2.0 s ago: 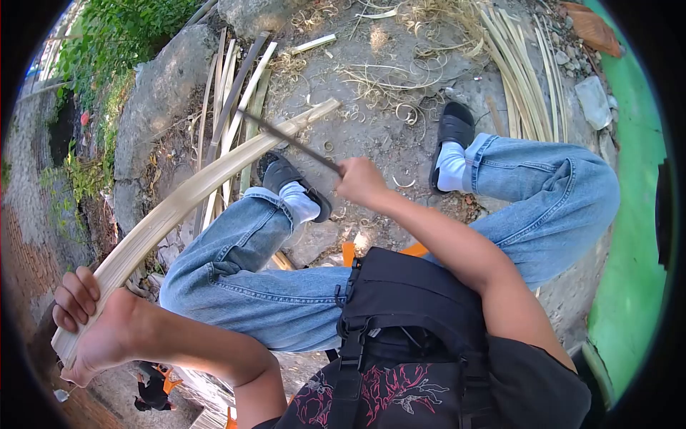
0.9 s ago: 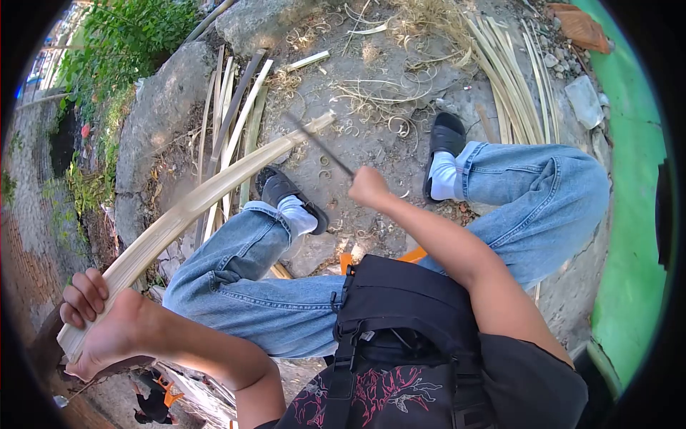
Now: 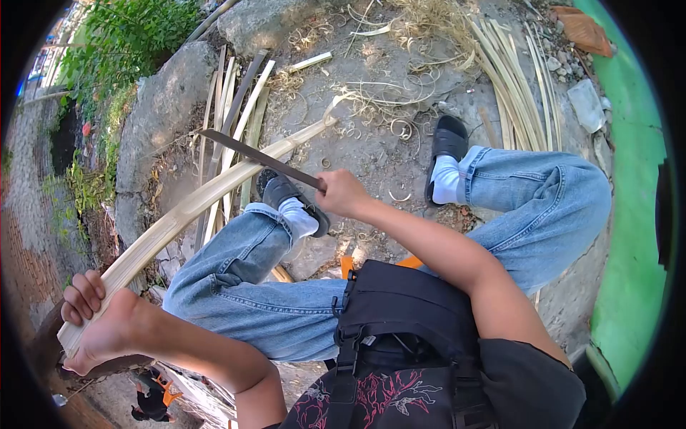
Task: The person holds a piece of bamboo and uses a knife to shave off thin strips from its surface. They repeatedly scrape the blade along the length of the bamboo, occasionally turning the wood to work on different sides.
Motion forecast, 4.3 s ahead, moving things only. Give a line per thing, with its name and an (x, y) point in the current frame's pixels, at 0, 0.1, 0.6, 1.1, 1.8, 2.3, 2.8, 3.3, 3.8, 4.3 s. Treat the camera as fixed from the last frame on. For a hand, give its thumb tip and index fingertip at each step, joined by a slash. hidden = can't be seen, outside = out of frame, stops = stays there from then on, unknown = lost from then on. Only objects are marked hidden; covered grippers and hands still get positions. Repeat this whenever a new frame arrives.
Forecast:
wide pale bamboo slat: (204, 197) (201, 196) (193, 186) (197, 185) (192, 187) (191, 191) (182, 190) (158, 215) (96, 252) (85, 298)
long dark knife with wooden handle: (268, 162) (349, 151) (351, 139) (297, 151) (324, 138) (307, 134) (354, 137) (341, 157) (344, 140) (186, 176)
left hand: (65, 365)/(80, 318) (65, 358)/(79, 312) (57, 321)/(72, 282) (57, 317)/(72, 280) (55, 316)/(72, 283) (58, 316)/(74, 284) (54, 317)/(70, 277) (62, 335)/(72, 293) (37, 303)/(40, 266) (43, 344)/(50, 307)
right hand: (323, 196)/(319, 189) (365, 187)/(365, 182) (374, 175)/(377, 172) (339, 185)/(341, 182) (345, 180)/(348, 179) (339, 175)/(344, 172) (375, 172)/(380, 170) (348, 182)/(361, 179) (351, 167)/(375, 171) (273, 231)/(316, 250)

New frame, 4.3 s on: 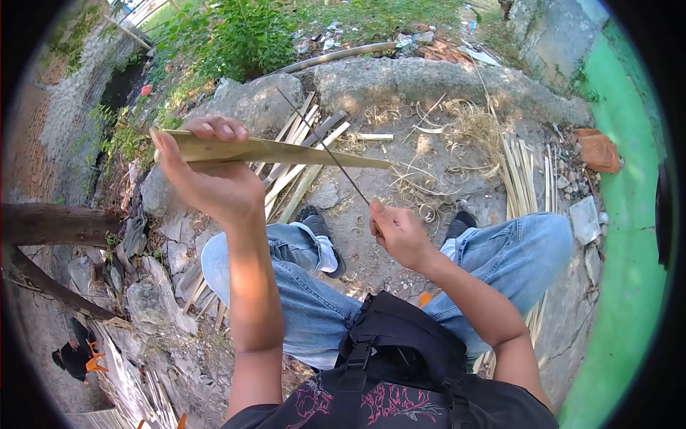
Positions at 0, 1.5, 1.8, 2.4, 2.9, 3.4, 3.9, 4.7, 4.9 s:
wide pale bamboo slat: (268, 151) (342, 162) (335, 164) (321, 153) (268, 169) (267, 154) (368, 132) (477, 152) (468, 157)
long dark knife with wooden handle: (330, 153) (382, 186) (377, 178) (371, 183) (390, 138) (395, 131) (433, 129) (546, 156) (544, 158)
left hand: (151, 144)/(202, 133) (186, 171)/(257, 168) (184, 178)/(243, 180) (190, 145)/(223, 143) (83, 183)/(143, 158) (147, 124)/(170, 95) (369, 121)/(348, 104) (438, 202)/(423, 189) (446, 189)/(419, 194)
right hand: (376, 204)/(381, 237) (389, 204)/(393, 235) (382, 219)/(384, 245) (376, 213)/(382, 240) (383, 206)/(399, 199) (381, 211)/(399, 208) (391, 201)/(409, 203) (488, 149)/(499, 166) (478, 155)/(491, 170)

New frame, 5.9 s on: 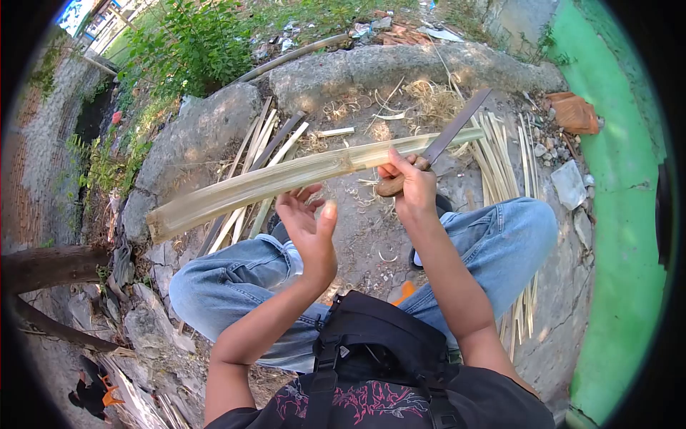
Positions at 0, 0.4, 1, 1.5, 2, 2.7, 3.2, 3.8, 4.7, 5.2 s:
wide pale bamboo slat: (322, 166) (291, 204) (290, 203) (300, 196) (302, 199) (302, 196) (307, 198) (274, 202) (263, 195) (245, 188)
long dark knife with wooden handle: (447, 135) (381, 131) (263, 207) (303, 185) (322, 186) (264, 205) (337, 186) (280, 198) (352, 191) (300, 183)
left hand: (331, 204)/(291, 181) (134, 298)/(169, 274) (179, 280)/(212, 264) (187, 268)/(215, 261) (193, 267)/(218, 257) (191, 261)/(216, 257) (201, 265)/(223, 256) (124, 258)/(149, 255) (112, 225)/(127, 229) (104, 201)/(116, 208)
right hand: (394, 150)/(409, 161) (350, 170)/(364, 181) (327, 243)/(345, 267) (336, 224)/(355, 260) (342, 221)/(358, 253) (317, 242)/(342, 276) (350, 206)/(367, 240) (327, 235)/(347, 268) (358, 207)/(366, 236) (315, 213)/(331, 243)

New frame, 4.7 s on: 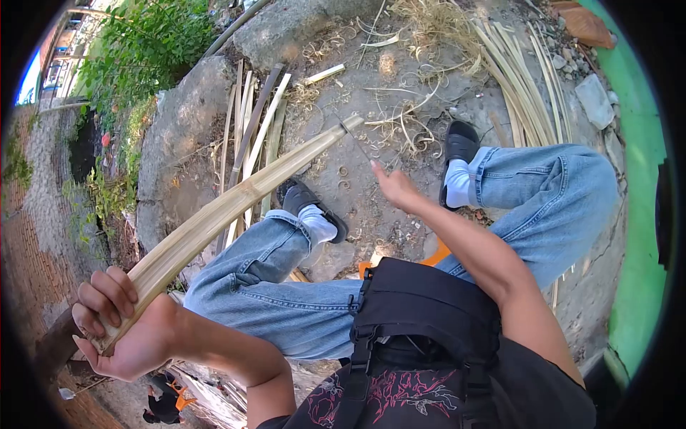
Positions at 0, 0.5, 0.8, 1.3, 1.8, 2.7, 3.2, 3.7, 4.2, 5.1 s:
wide pale bamboo slat: (227, 207) (215, 193) (218, 194) (223, 191) (233, 190) (233, 187) (229, 183) (228, 189) (233, 189) (228, 182)
long dark knife with wooden handle: (357, 142) (288, 154) (292, 151) (280, 148) (224, 186) (242, 163) (264, 156) (233, 185) (303, 144) (305, 133)
left hand: (79, 341)/(96, 329) (74, 292)/(89, 288) (76, 296)/(89, 291) (70, 299)/(86, 296) (75, 314)/(89, 306) (75, 308)/(88, 299) (69, 295)/(85, 291) (80, 291)/(95, 290) (79, 299)/(93, 295) (75, 288)/(89, 285)
right hand: (369, 159)/(386, 191) (316, 187)/(345, 215) (328, 180)/(354, 207) (314, 182)/(344, 215) (287, 212)/(328, 241) (293, 191)/(329, 221) (310, 180)/(338, 208) (285, 207)/(325, 228) (331, 173)/(353, 202) (329, 162)/(353, 192)

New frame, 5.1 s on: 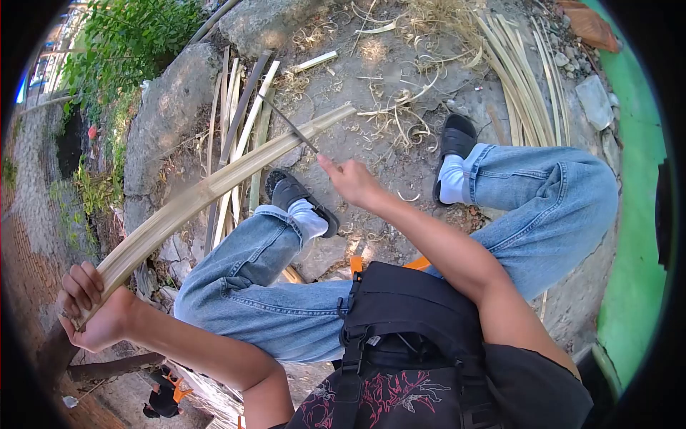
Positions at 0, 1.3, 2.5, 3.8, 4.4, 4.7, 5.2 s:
wide pale bamboo slat: (210, 189) (190, 196) (196, 201) (202, 203) (196, 206) (197, 202) (200, 201)
long dark knife with wooden handle: (294, 129) (307, 138) (311, 138) (234, 172) (328, 135) (273, 139) (249, 156)
left hand: (66, 318)/(78, 312) (69, 295)/(79, 292) (78, 297)/(86, 300) (76, 312)/(85, 307) (78, 309)/(87, 305) (76, 304)/(85, 303) (78, 300)/(86, 305)
right hand: (320, 160)/(344, 191) (327, 152)/(351, 175) (333, 164)/(353, 184) (286, 199)/(314, 212) (341, 152)/(355, 174) (312, 162)/(337, 182) (298, 180)/(326, 198)

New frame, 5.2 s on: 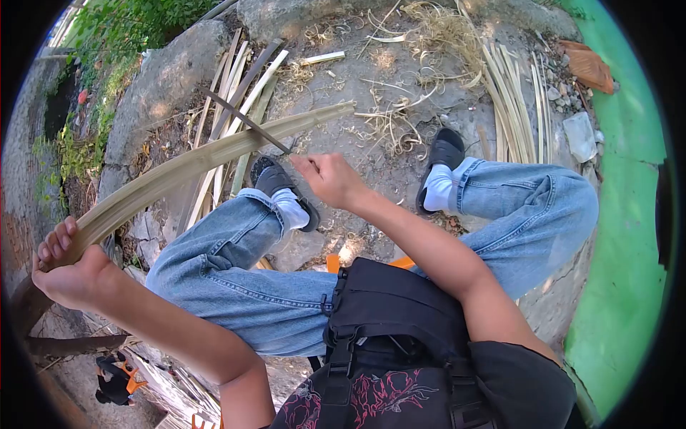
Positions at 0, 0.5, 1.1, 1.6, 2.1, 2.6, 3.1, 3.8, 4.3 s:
wide pale bamboo slat: (197, 162) (202, 160) (187, 167) (189, 167) (186, 169) (190, 164) (182, 165) (130, 203) (120, 208)
long dark knife with wooden handle: (255, 127) (278, 114) (361, 129) (359, 127) (353, 126) (359, 128) (360, 126) (337, 122) (381, 180)
left hand: (42, 250)/(51, 257) (43, 253)/(51, 259) (44, 253)/(52, 261) (45, 249)/(52, 258) (43, 258)/(52, 252) (41, 250)/(51, 249) (36, 251)/(46, 247) (42, 308)/(51, 301) (41, 306)/(49, 295)
right hand: (302, 158)/(323, 183) (313, 146)/(329, 171) (363, 142)/(371, 167) (367, 148)/(373, 173) (361, 146)/(369, 171) (368, 146)/(376, 169) (369, 143)/(382, 161) (363, 149)/(393, 156) (412, 218)/(432, 215)

